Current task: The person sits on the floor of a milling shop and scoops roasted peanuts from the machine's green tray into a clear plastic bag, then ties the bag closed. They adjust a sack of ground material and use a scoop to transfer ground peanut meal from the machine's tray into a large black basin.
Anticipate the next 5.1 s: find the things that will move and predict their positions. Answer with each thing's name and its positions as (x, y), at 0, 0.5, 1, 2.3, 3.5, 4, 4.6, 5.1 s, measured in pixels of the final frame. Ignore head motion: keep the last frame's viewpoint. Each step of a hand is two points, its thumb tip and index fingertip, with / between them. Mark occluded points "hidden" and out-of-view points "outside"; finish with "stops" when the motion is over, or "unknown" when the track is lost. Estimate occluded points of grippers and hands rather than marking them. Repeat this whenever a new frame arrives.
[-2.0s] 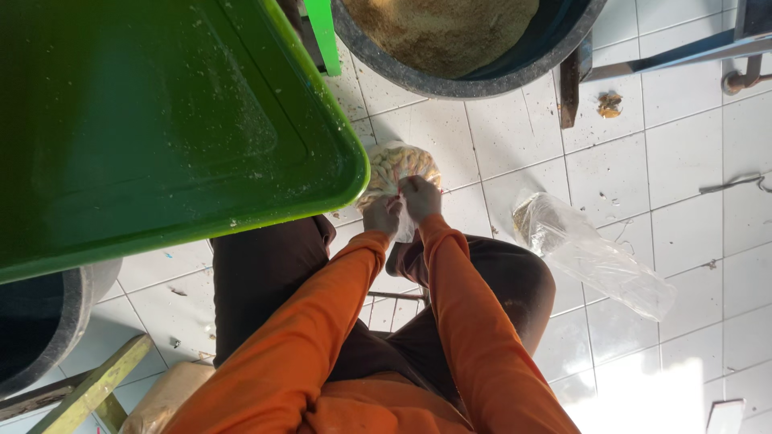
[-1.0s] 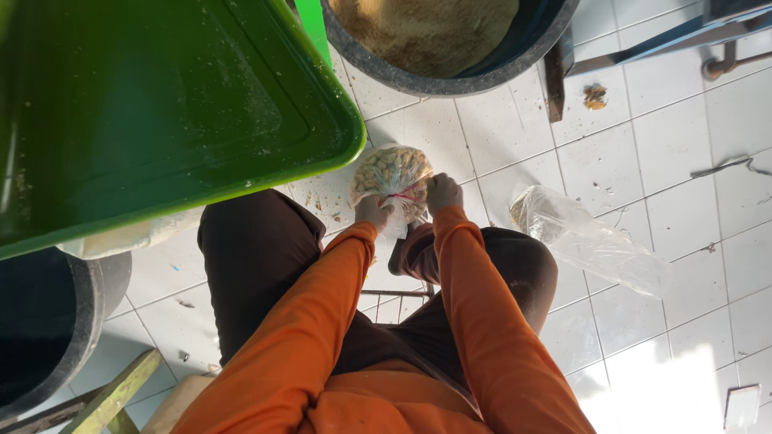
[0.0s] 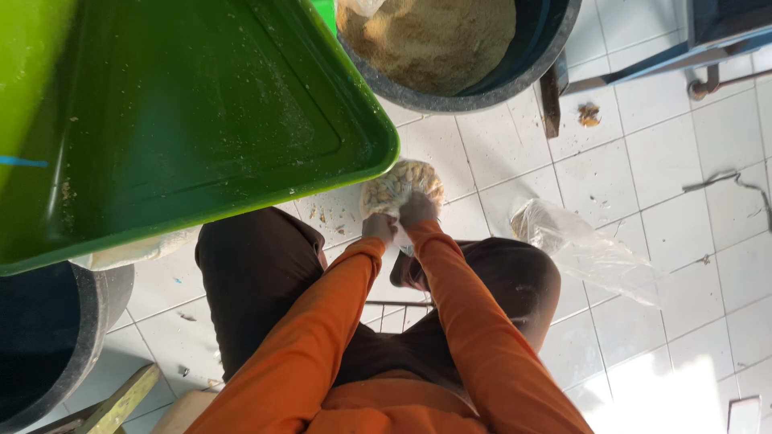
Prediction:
red tie string: (412, 209) (415, 208) hidden (397, 225) (413, 218) (415, 218) (417, 217) (411, 210)
left hand: (400, 222)/(399, 212) (400, 219)/(398, 213) (408, 204)/(413, 201) (396, 227)/(390, 222) (402, 214)/(400, 212) (401, 217)/(401, 213) (409, 209)/(411, 209) (403, 212)/(406, 213)
right hand: (403, 195)/(404, 174) (438, 190)/(440, 196) (407, 201)/(408, 200) (410, 210)/(419, 216) (403, 226)/(406, 225) (403, 208)/(405, 208) (410, 213)/(406, 216) (399, 212)/(397, 214)

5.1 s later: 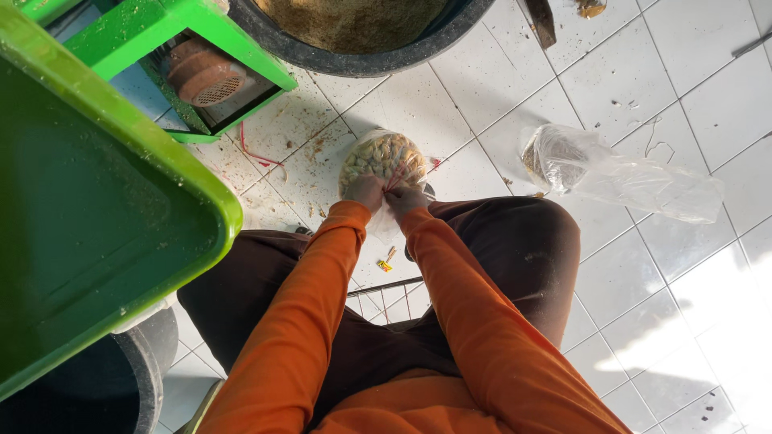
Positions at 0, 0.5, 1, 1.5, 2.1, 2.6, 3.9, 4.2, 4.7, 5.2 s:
clear plastic bag of peanuts: (384, 166) (383, 166) (383, 170) (381, 174) (387, 171) (383, 181) (377, 178) (373, 187) (361, 198) outside
red tie string: (394, 180) (385, 184) (368, 193) (356, 233) (405, 198) (463, 49) (467, 155) (467, 155) (467, 155) hidden
left hand: (385, 186)/(389, 186) (383, 187)/(383, 187) (373, 185)/(366, 185) (359, 203)/(363, 213) (404, 194)/(410, 191) (388, 198)/(378, 190) (332, 174)/(333, 172) (306, 174)/(301, 172) (301, 182)/(304, 183) outside/(322, 251)
right hand: (380, 188)/(380, 189) (377, 187)/(390, 174) (387, 211)/(390, 217) (384, 217)/(385, 221) (398, 186)/(389, 188) (481, 97)/(527, 57) (389, 222)/(377, 193) (463, 218)/(466, 159) (394, 166)/(388, 144) outside

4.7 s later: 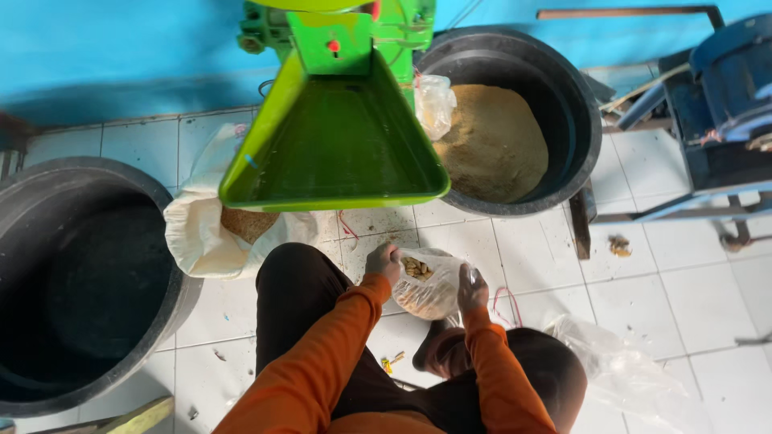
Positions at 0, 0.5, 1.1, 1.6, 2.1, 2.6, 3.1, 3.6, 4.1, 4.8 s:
clear plastic bag of peanuts: (428, 283) (478, 329) (259, 336) (236, 261) (217, 250) (207, 265) (219, 288) (254, 307) (233, 307) (431, 287)
left hand: (398, 248)/(397, 251) (406, 365)/(467, 238) (353, 316)/(467, 269) (345, 286)/(450, 246) (353, 297)/(441, 248) (376, 310)/(475, 267) (423, 302)/(513, 280) (450, 319)/(529, 280) (439, 314)/(526, 283) (461, 337)/(502, 298)
right hand: (462, 275)/(465, 258) (689, 384)/(719, 344) outside outside/(331, 12) outside outside outside outside outside (745, 147)/(704, 208)

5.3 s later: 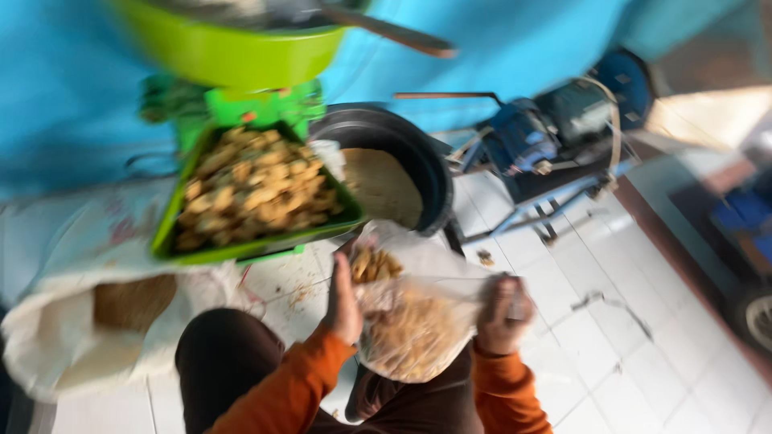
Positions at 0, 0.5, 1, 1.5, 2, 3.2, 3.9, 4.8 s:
clear plastic bag of peanuts: (413, 307) (414, 305) (412, 302) (384, 299) (384, 299) (384, 299) hidden hidden
white sack of ground grain: (121, 307) (121, 307) (121, 307) (121, 307) (121, 307) (121, 307) (128, 285) (132, 285)
left hand: (336, 257)/(374, 242) (366, 252)/(365, 253) (428, 274)/(426, 273) (255, 176)/(243, 149) (244, 187)/(232, 172) (163, 214)/(138, 178) (102, 332)/(99, 363) (31, 353)/(54, 338)
right hand: (496, 287)/(513, 277) (467, 267)/(461, 274) (450, 290)/(450, 306) (340, 185)/(345, 162) (266, 212)/(250, 199) (273, 206)/(273, 162) (138, 266)/(140, 233) (170, 204)/(177, 202)

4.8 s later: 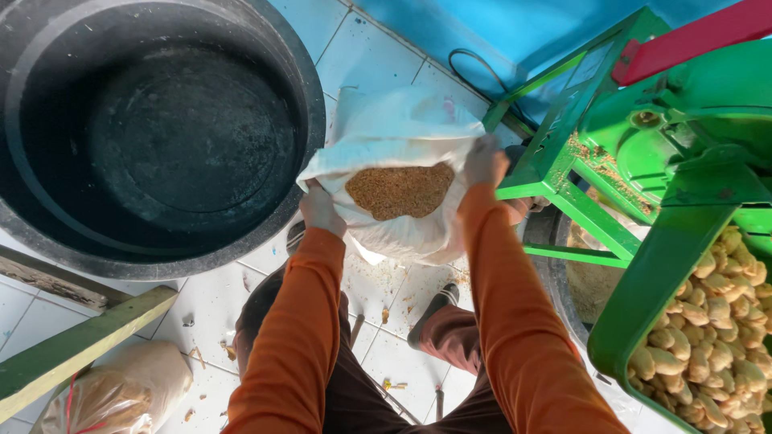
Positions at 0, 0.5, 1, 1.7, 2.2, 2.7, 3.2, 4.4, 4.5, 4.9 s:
white sack of ground grain: (396, 181) (404, 176) (399, 179) (402, 175) (412, 171) (426, 174) (419, 181) (426, 181) (422, 181) (408, 170)
left hand: (310, 176)/(324, 173) (341, 169)/(354, 167) (340, 186)/(301, 191) (332, 198)/(312, 203) (394, 143)/(389, 136) (382, 106)/(381, 106) (386, 264)/(384, 268) (403, 201)/(409, 194) (406, 210)/(412, 209) (366, 201)/(360, 195)
right hand: (477, 138)/(482, 140) (427, 145)/(427, 142) (428, 241)/(462, 246) (429, 220)/(447, 199) (496, 113)/(513, 110) (495, 241)/(501, 219) (475, 207)/(471, 196) (446, 272)/(443, 263) (443, 256)/(440, 250) (372, 169)/(387, 147)

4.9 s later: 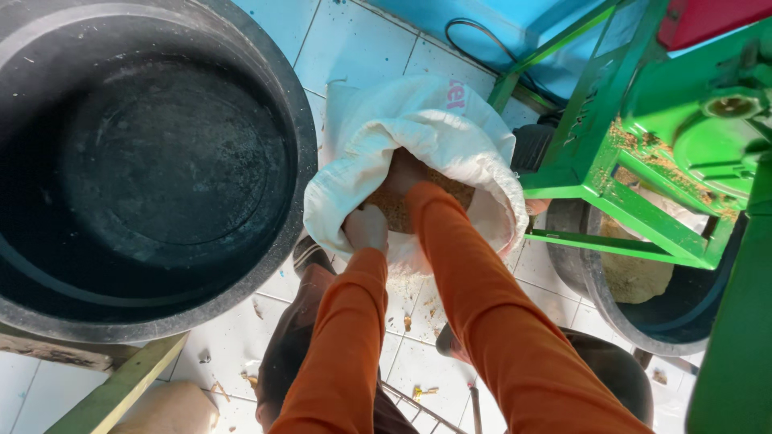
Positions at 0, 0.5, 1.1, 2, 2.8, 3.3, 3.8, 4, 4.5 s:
handful of ground grain: hidden (404, 195) (411, 186) (449, 186) outside (759, 296) outside outside outside
left hand: (368, 207)/(361, 200) (384, 194)/(379, 191) (396, 179)/(396, 173) (436, 179)/(438, 166) outside outside outside outside outside
right hand: (370, 170)/(384, 143) (401, 196)/(411, 177) (426, 178)/(420, 173) (466, 179)/(451, 171) outside outside outside outside outside

